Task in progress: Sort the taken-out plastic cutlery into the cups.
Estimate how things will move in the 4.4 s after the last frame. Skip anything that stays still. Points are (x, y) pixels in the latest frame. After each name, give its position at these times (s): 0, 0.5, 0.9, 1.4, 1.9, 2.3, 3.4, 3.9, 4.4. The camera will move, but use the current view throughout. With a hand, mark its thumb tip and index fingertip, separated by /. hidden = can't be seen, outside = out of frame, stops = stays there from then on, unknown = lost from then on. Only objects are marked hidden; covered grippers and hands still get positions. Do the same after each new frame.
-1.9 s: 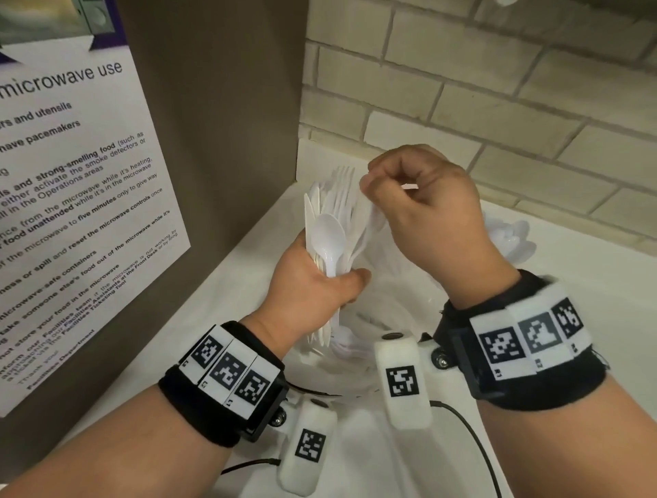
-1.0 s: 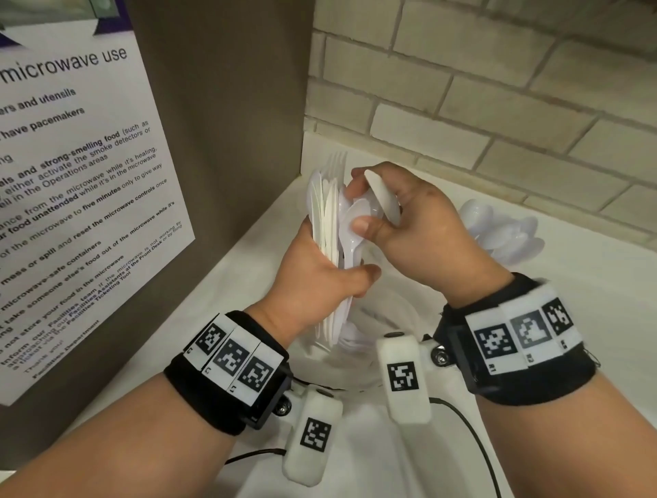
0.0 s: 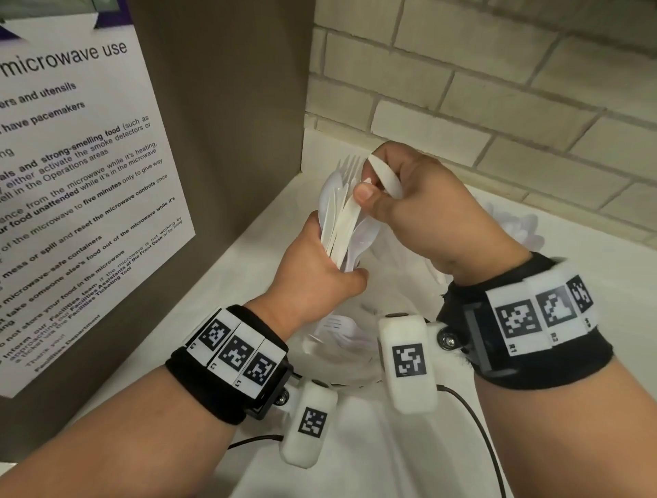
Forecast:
bunch of white plastic cutlery, mostly spoons: (337, 241) (343, 244) (346, 248) (344, 243) (342, 241) (336, 239) (338, 253) (321, 254) (259, 218)
bunch of cream plastic knives: (343, 231) (353, 230) (367, 205) (394, 165) (435, 155) (387, 175) (450, 185) (421, 173) (369, 128)
bunch of white plastic forks: (347, 175) (357, 178) (358, 179) (358, 181) (349, 190) (344, 180) (353, 205) (335, 215) (264, 195)
left hand: (366, 270)/(346, 221) (367, 276)/(353, 223) (368, 279)/(354, 234) (366, 273)/(354, 219) (366, 262)/(348, 220) (365, 255)/(340, 212) (353, 287)/(373, 262) (346, 263)/(352, 256) (285, 218)/(282, 213)
right hand: (354, 183)/(367, 189) (356, 189)/(369, 192) (367, 167)/(376, 172) (385, 149)/(385, 156) (431, 127)/(428, 127) (345, 193)/(365, 204) (407, 165)/(417, 169) (381, 163)/(379, 164) (346, 116)/(344, 126)

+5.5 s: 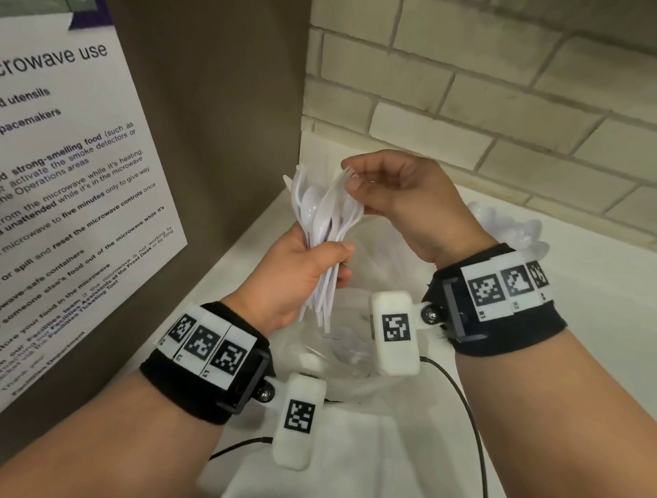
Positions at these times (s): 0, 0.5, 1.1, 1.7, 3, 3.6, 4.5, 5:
bunch of white plastic cutlery, mostly spoons: (325, 238) (341, 245) (334, 250) (344, 252) (331, 249) (336, 249) (324, 252) (345, 271)
bunch of white plastic forks: (334, 216) (402, 176) (402, 208) (431, 201) (387, 214) (392, 216) (419, 213) (423, 207)
left hand: (348, 243)/(347, 228) (364, 255)/(363, 241) (359, 250)/(362, 254) (363, 265)/(365, 265) (356, 236)/(360, 239) (355, 240)/(367, 236) (343, 240)/(363, 232) (370, 271)/(397, 273)
right hand: (348, 180)/(345, 167) (432, 113)/(426, 121) (364, 216)/(375, 219) (375, 177)/(386, 177) (354, 217)/(361, 225) (358, 222)/(367, 217) (407, 182)/(398, 185) (373, 185)/(382, 194)

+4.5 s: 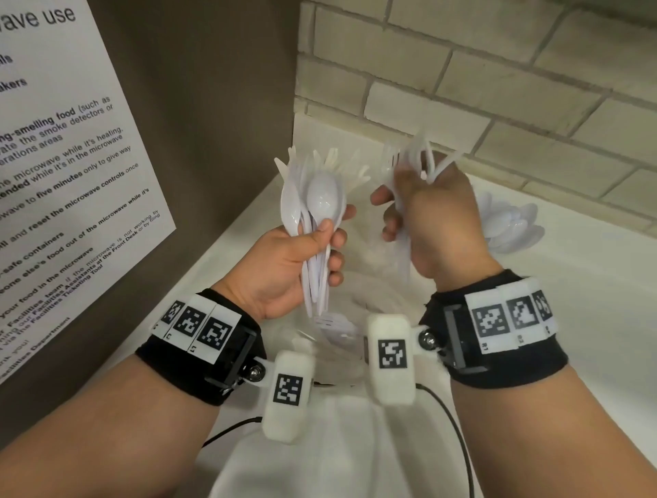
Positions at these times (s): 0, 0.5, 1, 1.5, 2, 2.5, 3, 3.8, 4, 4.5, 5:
bunch of white plastic cutlery, mostly spoons: (315, 236) (336, 255) (340, 260) (349, 274) (333, 245) (322, 235) (323, 239) (324, 238) (320, 239) (318, 242) (330, 244)
bunch of white plastic forks: (413, 195) (418, 188) (419, 189) (404, 189) (509, 114) (454, 175) (426, 200) (413, 198) (398, 198) (413, 204) hidden
left hand: (334, 223)/(355, 216) (361, 255)/(389, 257) (363, 263)/(390, 262) (374, 277)/(394, 289) (354, 237)/(372, 242) (341, 220)/(360, 221) (343, 224)/(361, 225) (343, 223)/(361, 224) (339, 224)/(357, 225) (338, 227)/(354, 227) (350, 227)/(367, 229)
right hand: (400, 163)/(392, 166) (365, 166)/(374, 176) (375, 161)/(379, 163) (370, 180)/(366, 175) (503, 87)/(506, 71) (427, 164)/(443, 141) (442, 140)/(467, 137) (424, 158)/(405, 147) (392, 167)/(388, 172) (437, 141)/(453, 87) (427, 186)/(423, 162)

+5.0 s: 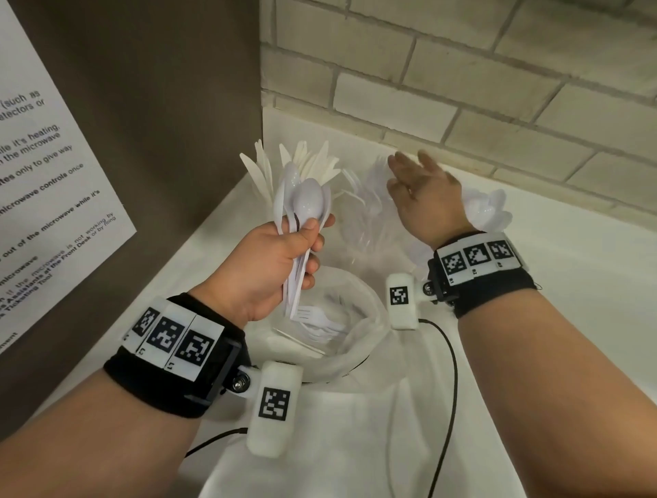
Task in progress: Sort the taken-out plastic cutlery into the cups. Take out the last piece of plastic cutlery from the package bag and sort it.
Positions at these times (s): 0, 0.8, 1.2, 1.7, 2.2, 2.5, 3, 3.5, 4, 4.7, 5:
bunch of white plastic cutlery, mostly spoons: (299, 239) (319, 252) (346, 249) (358, 240) (520, 175) (455, 207) hidden hidden hidden hidden hidden
small bunch of white plastic cutlery, mostly forks: (320, 322) (320, 322) (320, 322) (320, 322) (320, 322) (320, 322) (320, 322) (310, 334) (317, 338) (335, 326) (314, 343)
left hand: (318, 221)/(336, 222) (349, 254)/(357, 266) (367, 271)/(352, 286) (371, 306)/(358, 282) (309, 302)/(332, 302) (320, 296)/(343, 279) (312, 304)/(332, 301) (277, 392)/(293, 295) (290, 313)/(298, 281) (253, 341)/(290, 346) (303, 379)/(305, 340)
right hand: (397, 177)/(392, 152) (316, 227)/(314, 176) (333, 208)/(345, 161) (349, 211)/(367, 194) (530, 135)/(565, 109) (457, 178)/(468, 166) (446, 192)/(450, 165) (310, 382)/(331, 325) (315, 348)/(323, 318) (319, 341)/(328, 335) (314, 367)/(319, 338)

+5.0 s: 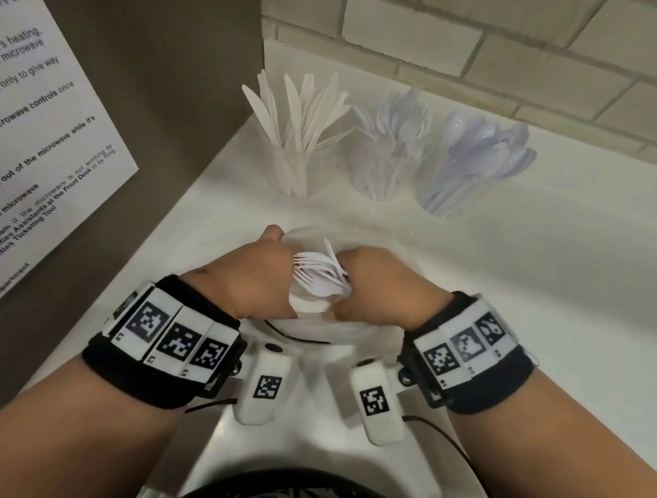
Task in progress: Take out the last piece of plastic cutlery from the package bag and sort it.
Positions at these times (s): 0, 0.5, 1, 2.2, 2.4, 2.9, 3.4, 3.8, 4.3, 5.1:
small bunch of white plastic cutlery, mostly forks: (326, 275) (326, 274) (356, 253) (379, 88) (408, 58) (310, 136) (325, 113) (262, 106) (304, 136) (303, 146)
small bunch of cream plastic knives: (310, 303) (318, 293) (332, 261) (345, 80) (385, 49) (282, 118) (300, 103) (243, 105) (300, 123) (309, 135)
left hand: (315, 317)/(315, 282) (292, 306)/(316, 246) (281, 288)/(307, 233) (321, 160)/(349, 139) (311, 147)/(337, 150) (352, 144)/(333, 82) (350, 108)/(320, 88) (300, 118)/(321, 129) (339, 164)/(338, 178) (334, 164)/(324, 164)
right hand: (325, 307)/(329, 280) (335, 300)/(338, 292) (325, 287)/(327, 279) (302, 130)/(317, 109) (340, 102)/(348, 97) (278, 218)/(271, 168) (297, 211)/(308, 203) (280, 190)/(303, 182) (329, 65)/(321, 71) outside/(400, 8)

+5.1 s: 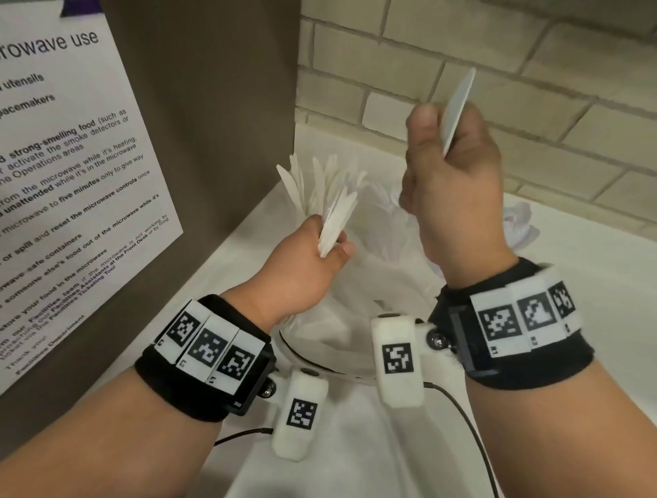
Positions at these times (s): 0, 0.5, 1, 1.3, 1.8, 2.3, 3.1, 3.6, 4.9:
small bunch of white plastic cutlery, mostly forks: (332, 234) (319, 232) (321, 234) (325, 235) (299, 241) (241, 216) (297, 227) (333, 229) (442, 197)
small bunch of cream plastic knives: (337, 224) (331, 225) (344, 224) (348, 225) (374, 199) (339, 134) hidden hidden hidden
left hand: (354, 238)/(345, 237) (359, 247)/(334, 213) (349, 268)/(339, 218) (353, 270)/(343, 224) (357, 261)/(320, 236) (251, 187)/(261, 206) (308, 207)/(329, 222) (336, 223)/(358, 228) (370, 262)/(368, 255)
right hand: (417, 101)/(414, 134) (332, 204)/(338, 216) (339, 211)/(338, 209) (333, 220)/(330, 217) (377, 169)/(368, 176) (338, 124)/(335, 97) (315, 159)/(322, 167) (387, 198)/(373, 192) (431, 176)/(443, 148)

